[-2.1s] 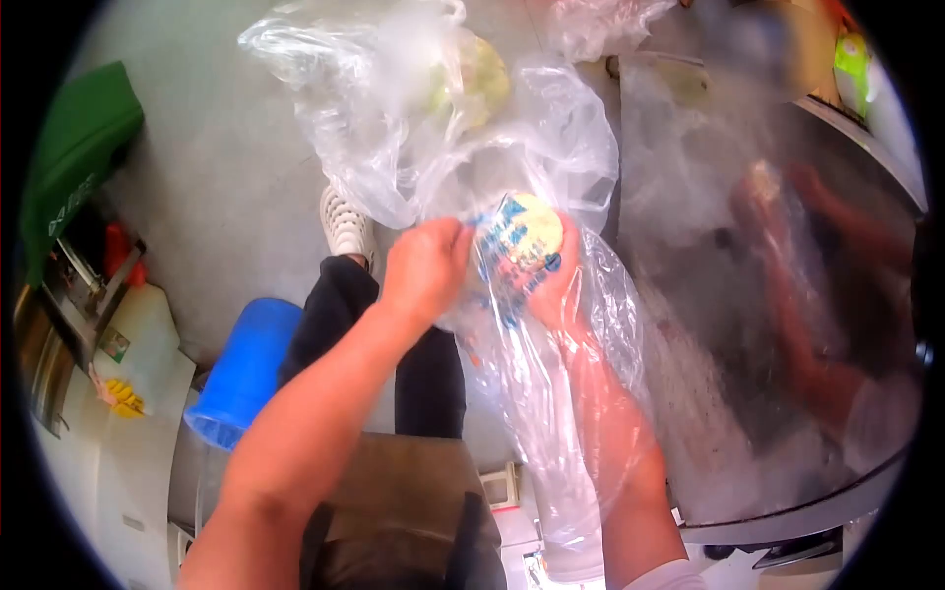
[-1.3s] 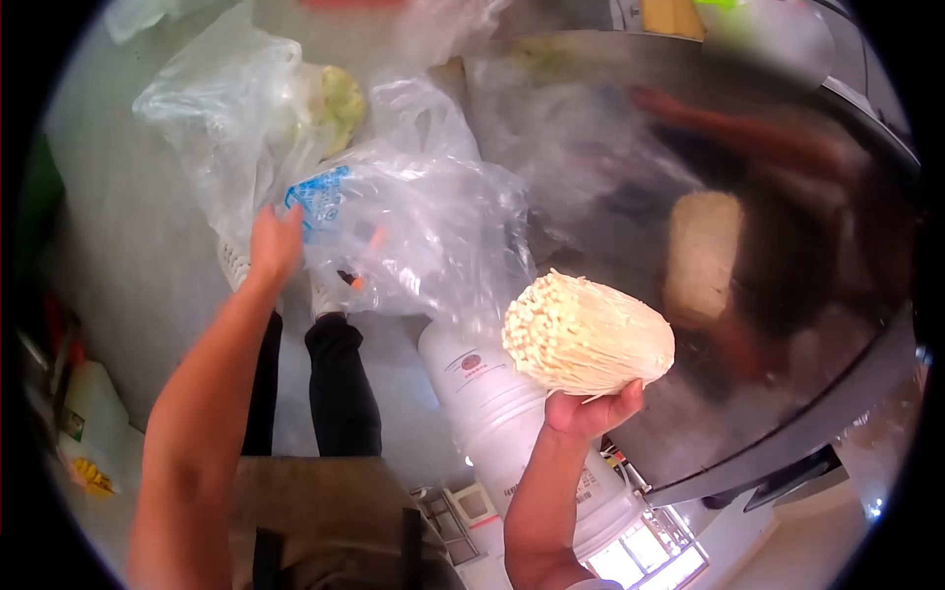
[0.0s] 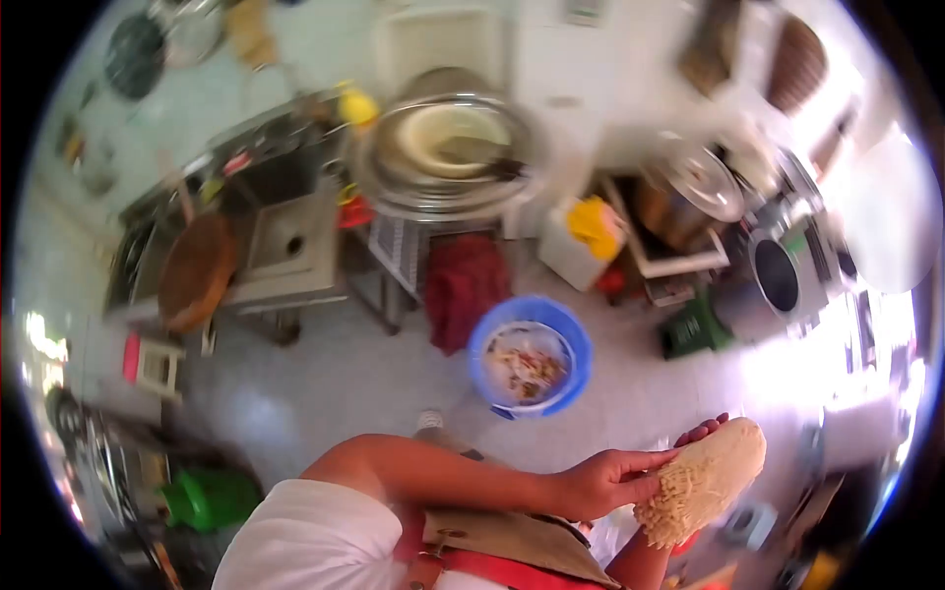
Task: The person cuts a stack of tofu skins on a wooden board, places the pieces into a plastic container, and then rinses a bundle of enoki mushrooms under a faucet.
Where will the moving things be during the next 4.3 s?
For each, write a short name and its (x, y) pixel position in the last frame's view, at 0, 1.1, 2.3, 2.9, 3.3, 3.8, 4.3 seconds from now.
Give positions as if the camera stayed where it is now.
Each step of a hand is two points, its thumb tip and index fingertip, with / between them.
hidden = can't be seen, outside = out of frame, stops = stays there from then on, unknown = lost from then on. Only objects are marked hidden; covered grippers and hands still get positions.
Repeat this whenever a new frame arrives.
bundle of enoki mushrooms: (703, 479) (215, 115) (288, 197) (279, 205) (278, 194) (275, 198) (289, 198)
chrome faucet lever handle: hidden (200, 110) (261, 127) (267, 120) stops
left hand: (680, 474)/(698, 447) (188, 172)/(202, 177) (260, 122)/(258, 132) (263, 148)/(266, 157) (266, 162)/(271, 177) (276, 173)/(280, 184) (279, 177)/(287, 186)
right hand: (757, 450)/(741, 406) (216, 100)/(209, 108) (296, 179)/(292, 185) (283, 190)/(286, 193) (285, 185)/(293, 187) (283, 179)/(287, 188) (293, 182)/(297, 189)

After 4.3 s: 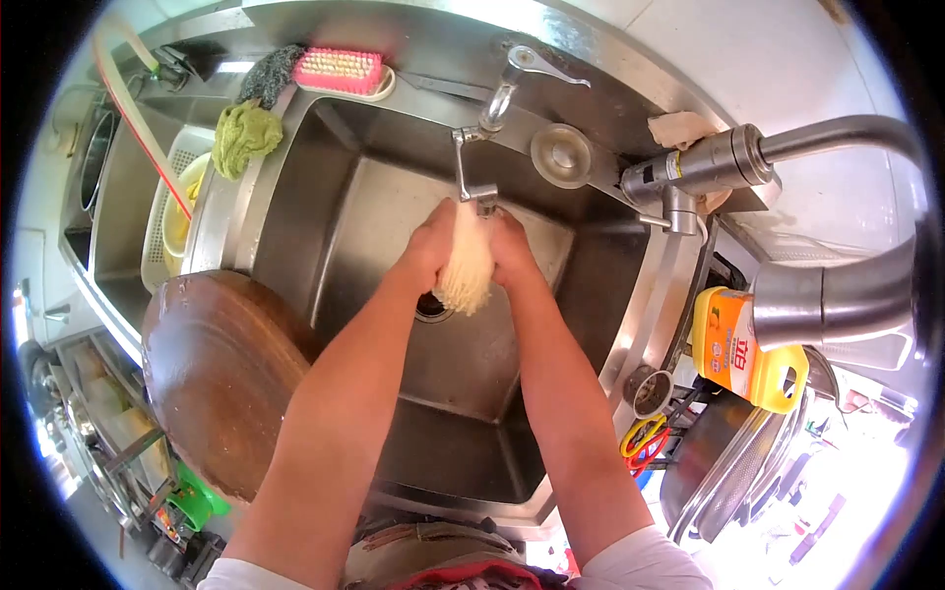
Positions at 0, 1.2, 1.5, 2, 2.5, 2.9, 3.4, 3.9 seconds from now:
bundle of enoki mushrooms: (467, 260) (460, 241) (457, 237) (452, 236) (444, 229) (458, 252) (464, 271) (465, 276)
left hand: (462, 207)/(464, 212) (443, 263)/(453, 215) (440, 258)/(451, 217) (434, 258)/(452, 216) (444, 230)/(461, 210) (467, 250)/(455, 213) (450, 230)/(458, 219) (448, 229)/(448, 224)
right hand: (480, 208)/(476, 206) (472, 232)/(469, 224) (471, 229)/(467, 222) (467, 227)/(466, 218) (474, 214)/(477, 211) (483, 224)/(476, 213) (482, 226)/(471, 227) (474, 227)/(471, 231)

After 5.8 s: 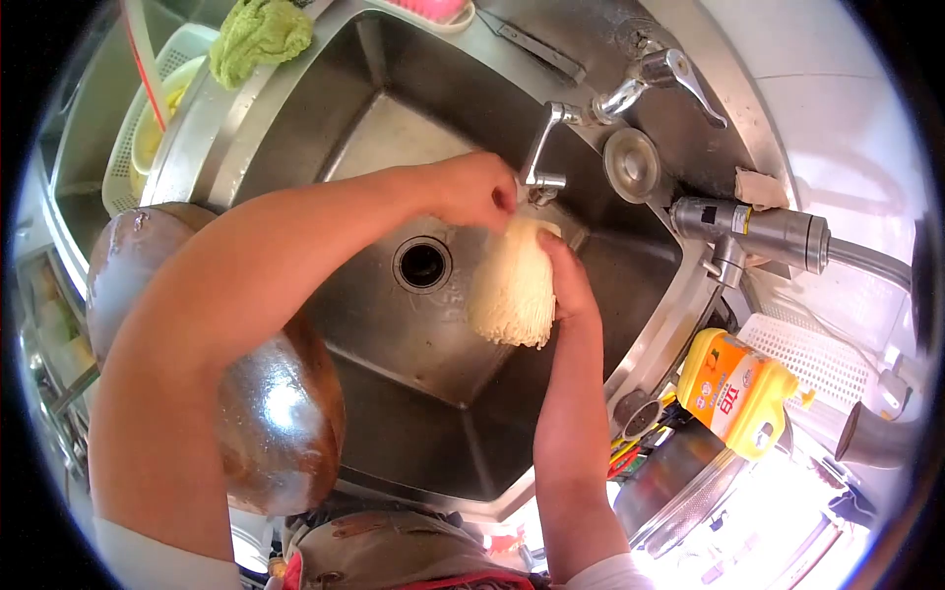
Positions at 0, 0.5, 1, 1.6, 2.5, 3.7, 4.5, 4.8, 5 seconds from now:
bundle of enoki mushrooms: (515, 280) (517, 280) (514, 279) (529, 245) (530, 239) (527, 236) (505, 222) (502, 221) (488, 230)
left hand: (503, 225)/(501, 218) (506, 209)/(510, 207) (508, 219)/(509, 208) (527, 233)/(520, 203) (513, 213)/(506, 210) (516, 203)/(514, 194) (519, 184)/(520, 209) (497, 174)/(497, 204) (503, 176)/(488, 196)
right hand: (538, 233)/(517, 234) (541, 231)/(520, 230) (531, 229)/(517, 225) (577, 211)/(545, 195) (577, 216)/(556, 206) (574, 211)/(556, 201) (567, 210)/(536, 198) (543, 196)/(547, 190) (525, 201)/(552, 201)

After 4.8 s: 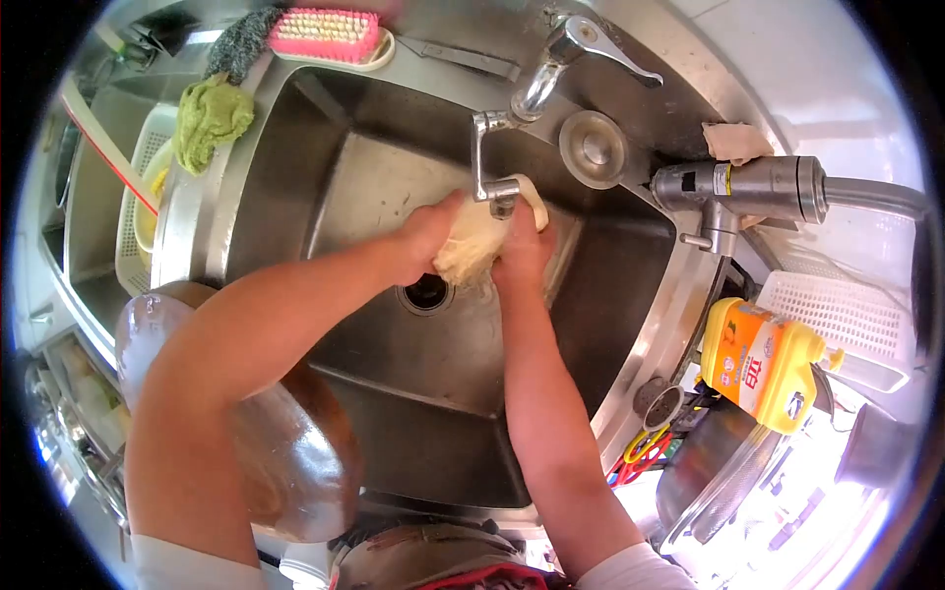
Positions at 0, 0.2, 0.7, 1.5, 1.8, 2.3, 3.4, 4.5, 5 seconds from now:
bundle of enoki mushrooms: (481, 233) (467, 246) (470, 249) (444, 250) (431, 259) (422, 261) stops
left hand: (463, 190)/(474, 217) (466, 191)/(463, 212) (475, 218)/(469, 214) (464, 266)/(472, 208) (457, 267)/(475, 227) (447, 259)/(460, 225) (448, 259)/(461, 237) (438, 256)/(454, 227) (448, 254)/(466, 234)
right hand: (516, 200)/(523, 192) (496, 211)/(527, 202) (491, 222)/(526, 209) (496, 236)/(497, 222) (496, 242)/(493, 235) (479, 248)/(489, 239) (490, 232)/(497, 229) (475, 231)/(480, 223) (473, 236)/(480, 222)

